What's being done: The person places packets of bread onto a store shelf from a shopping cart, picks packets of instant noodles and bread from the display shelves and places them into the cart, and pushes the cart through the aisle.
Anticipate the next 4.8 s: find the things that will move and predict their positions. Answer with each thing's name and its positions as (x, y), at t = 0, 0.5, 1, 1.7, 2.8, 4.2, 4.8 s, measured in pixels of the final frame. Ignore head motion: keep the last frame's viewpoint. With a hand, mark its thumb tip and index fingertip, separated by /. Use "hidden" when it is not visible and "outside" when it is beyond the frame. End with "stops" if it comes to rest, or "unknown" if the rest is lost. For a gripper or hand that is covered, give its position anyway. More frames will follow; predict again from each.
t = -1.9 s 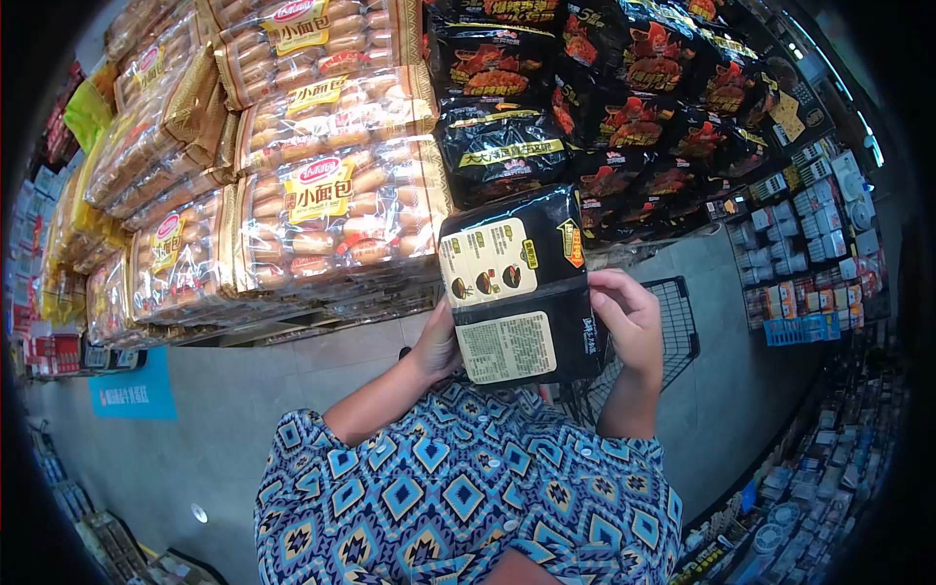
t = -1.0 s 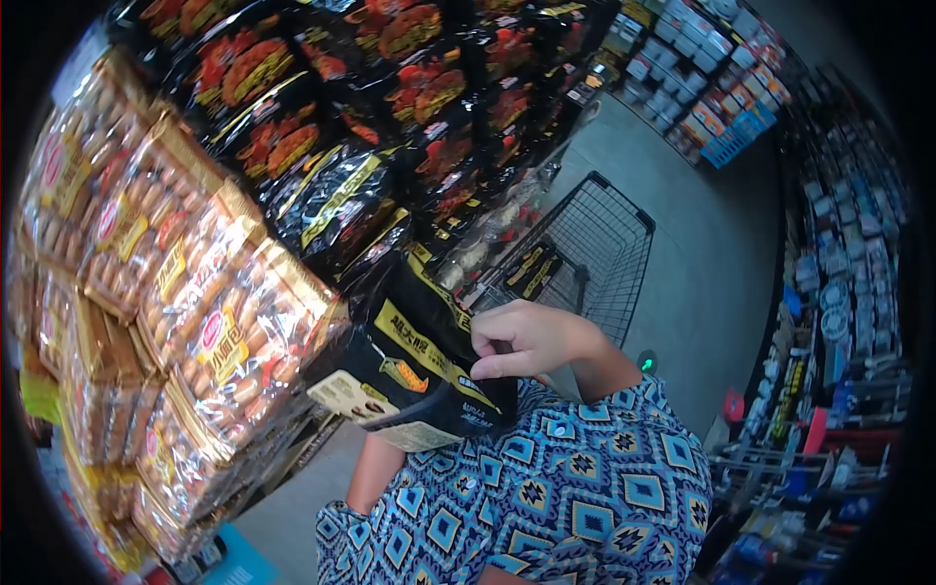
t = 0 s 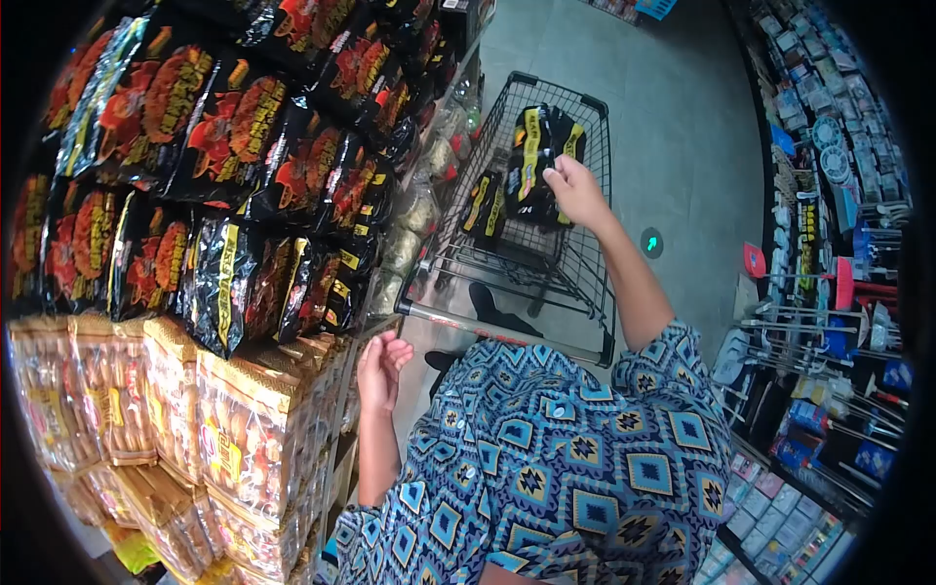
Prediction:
black instant noodle multipack: (543, 164) (546, 189) (532, 213) (527, 220) stops
black instant noodle multipack: (146, 110) (146, 110) (146, 110) (146, 110) (146, 110) (87, 123) (347, 332)
left hand: (377, 340)/(394, 333) (405, 393)/(409, 395) (407, 382)/(410, 384) (388, 391)/(392, 390) (390, 416)/(396, 414) (374, 403)/(380, 398) (361, 378)/(383, 353)
right hand: (547, 175)/(557, 182) (554, 188)/(560, 192) (531, 226)/(534, 223) (476, 225)/(478, 226) (225, 258)/(227, 248) unknown

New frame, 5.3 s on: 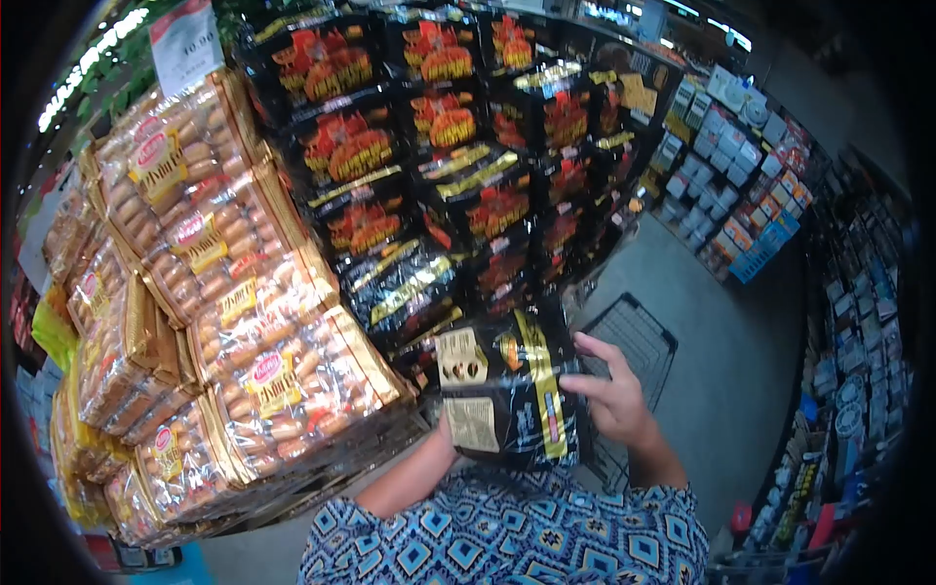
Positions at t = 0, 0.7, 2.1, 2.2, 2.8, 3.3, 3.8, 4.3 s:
black instant noodle multipack: (507, 388) (512, 397) (568, 386) (613, 375) (589, 379) (575, 379) stops
left hand: (477, 376)/(512, 375) (446, 394)/(480, 388) (492, 389)/(509, 393) (494, 393)/(508, 403) (397, 478)/(397, 483) (410, 481)/(410, 483) (407, 478)/(406, 482) (396, 493)/(398, 497)
right hand: (588, 387)/(568, 379) (577, 377)/(574, 353) (627, 401)/(615, 416) (638, 391)/(627, 406) (579, 390)/(580, 398) (561, 388)/(566, 398) (564, 381)/(565, 390) (482, 178)/(484, 169)

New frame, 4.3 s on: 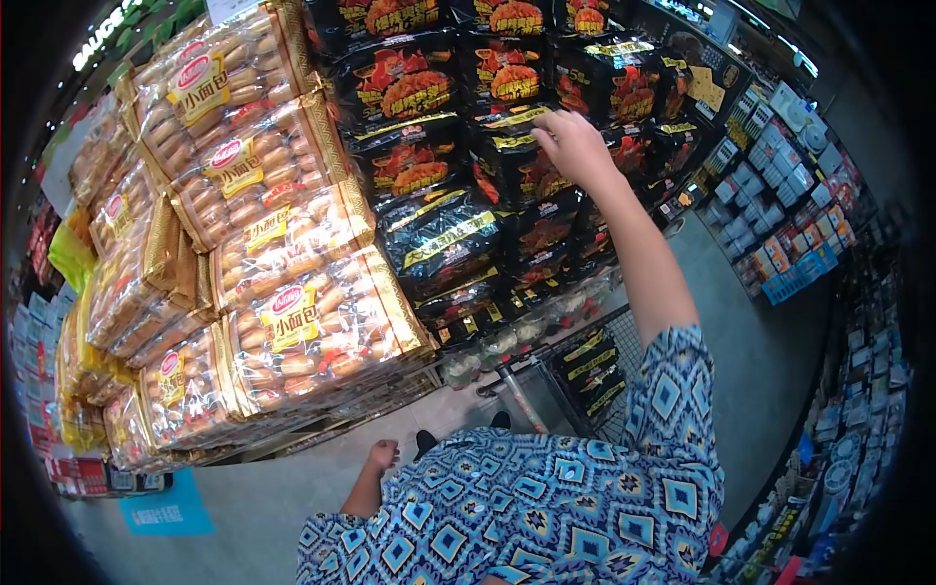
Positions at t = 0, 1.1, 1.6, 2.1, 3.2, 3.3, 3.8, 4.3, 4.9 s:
black instant noodle multipack: (522, 156) (526, 158) (532, 148) (532, 284) (474, 349) (493, 344) (635, 347) (638, 378) (599, 389)
left hand: (397, 441)/(398, 445) (395, 456)/(395, 459) (408, 424)/(412, 424) (469, 367)/(500, 367) (457, 356)/(484, 349) (468, 359)/(495, 353) (491, 378)/(499, 387) (402, 431)/(400, 434) (432, 421)/(428, 425)
right hand: (541, 136)/(544, 128) (538, 111)/(531, 109) (571, 97)/(561, 89) (579, 214)/(560, 203) (563, 373)/(560, 375) (582, 363)/(565, 365) (658, 362)/(654, 382) (647, 376)/(647, 388) (596, 393)/(600, 400)

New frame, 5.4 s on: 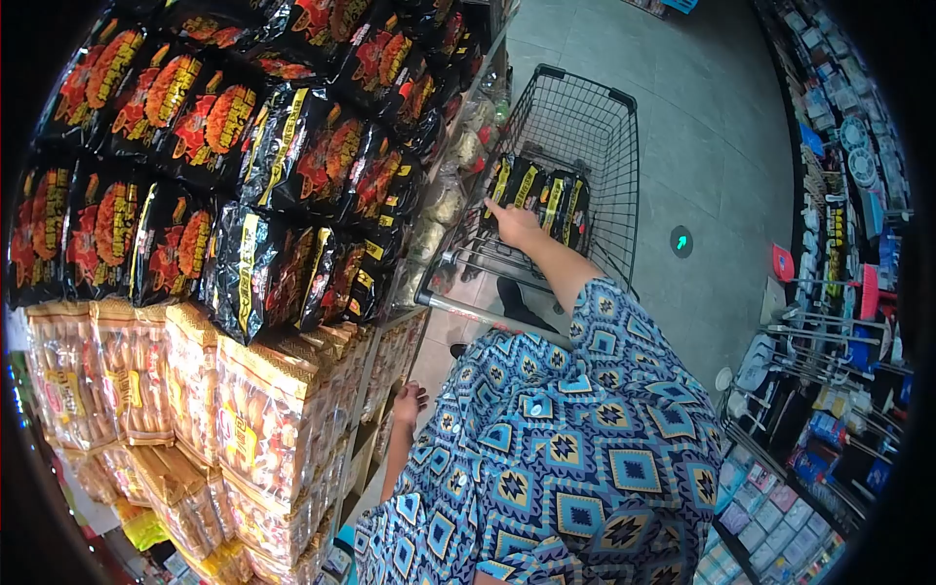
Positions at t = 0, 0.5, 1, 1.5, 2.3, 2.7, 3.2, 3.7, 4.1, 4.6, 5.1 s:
wire shopping cart: (553, 197) (553, 197) (553, 197) (535, 230) (595, 257) (583, 274) (540, 324) (501, 341) (478, 360) (446, 398) (416, 432)
left hand: (414, 383)/(418, 383) (416, 399)/(419, 399) (406, 408)/(408, 394) (401, 435)/(403, 424) (458, 413)/(460, 409) (468, 451)/(469, 446) (479, 521)/(477, 513) (469, 528)/(468, 521) (437, 523)/(435, 514) (391, 498)/(387, 490) (372, 509)/(377, 506)
right hand: (507, 225)/(492, 202) (461, 264)/(459, 259) (440, 322)/(443, 301) (445, 328)/(452, 312) (496, 376)/(487, 357) (494, 380)/(488, 359) (477, 398)/(474, 384) (464, 399)/(464, 390) (447, 417)/(444, 417) (416, 444)/(412, 439) (394, 473)/(390, 462)

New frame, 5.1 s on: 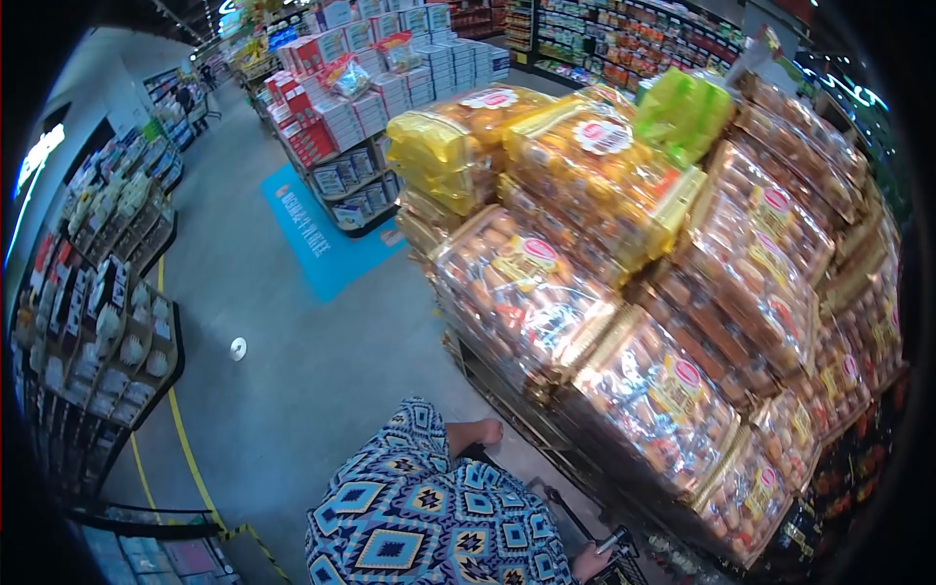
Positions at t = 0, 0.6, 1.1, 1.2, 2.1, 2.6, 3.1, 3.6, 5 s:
wire shopping cart: (603, 559) (593, 576) (577, 578) (579, 577) outside outside outside outside outside
left hand: (498, 436)/(497, 442) (455, 412)/(455, 412) (476, 417)/(477, 414) (472, 416)/(473, 413) (463, 415)/(464, 413) (464, 408)/(459, 410) (487, 428)/(484, 433) (525, 500)/(520, 499) (615, 535)/(610, 536)
right hand: (592, 543)/(604, 543) (570, 520)/(579, 515) (547, 521)/(555, 519) (544, 523)/(552, 522) (543, 556)/(546, 561) (558, 574)/(559, 581) outside outside outside

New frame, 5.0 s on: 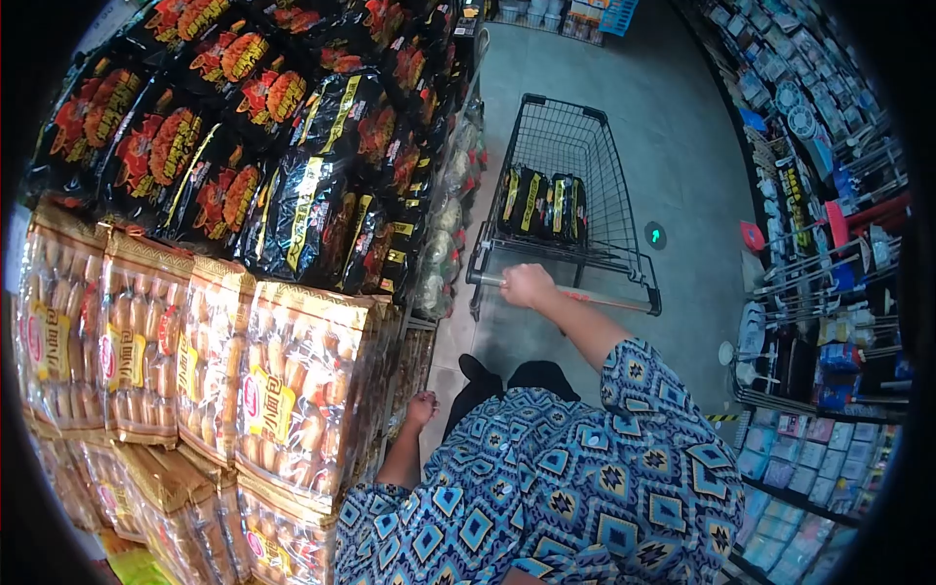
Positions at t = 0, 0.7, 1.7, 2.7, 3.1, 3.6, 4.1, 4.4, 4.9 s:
black instant noodle multipack: (566, 208) (566, 208) (566, 208) (546, 161) (563, 103) (373, 91) (303, 106) (308, 91) (308, 91)
wire shopping cart: (559, 202) (538, 153) (539, 136) (528, 156) stops
left hand: (432, 394)/(436, 396) (425, 385)/(428, 387) (437, 327)/(440, 332) (434, 345)/(436, 347) (428, 346)/(431, 347) (427, 397)/(428, 396) (431, 406)/(436, 404) (425, 400)/(430, 396) (421, 397)/(425, 396)
right hand: (506, 288)/(512, 286) (490, 231)/(495, 230) (483, 205)/(483, 201) (550, 150)/(557, 160) (566, 81)/(563, 92) (394, 10)/(380, 30) (259, 54)/(271, 70) (306, 129)/(325, 70) unknown

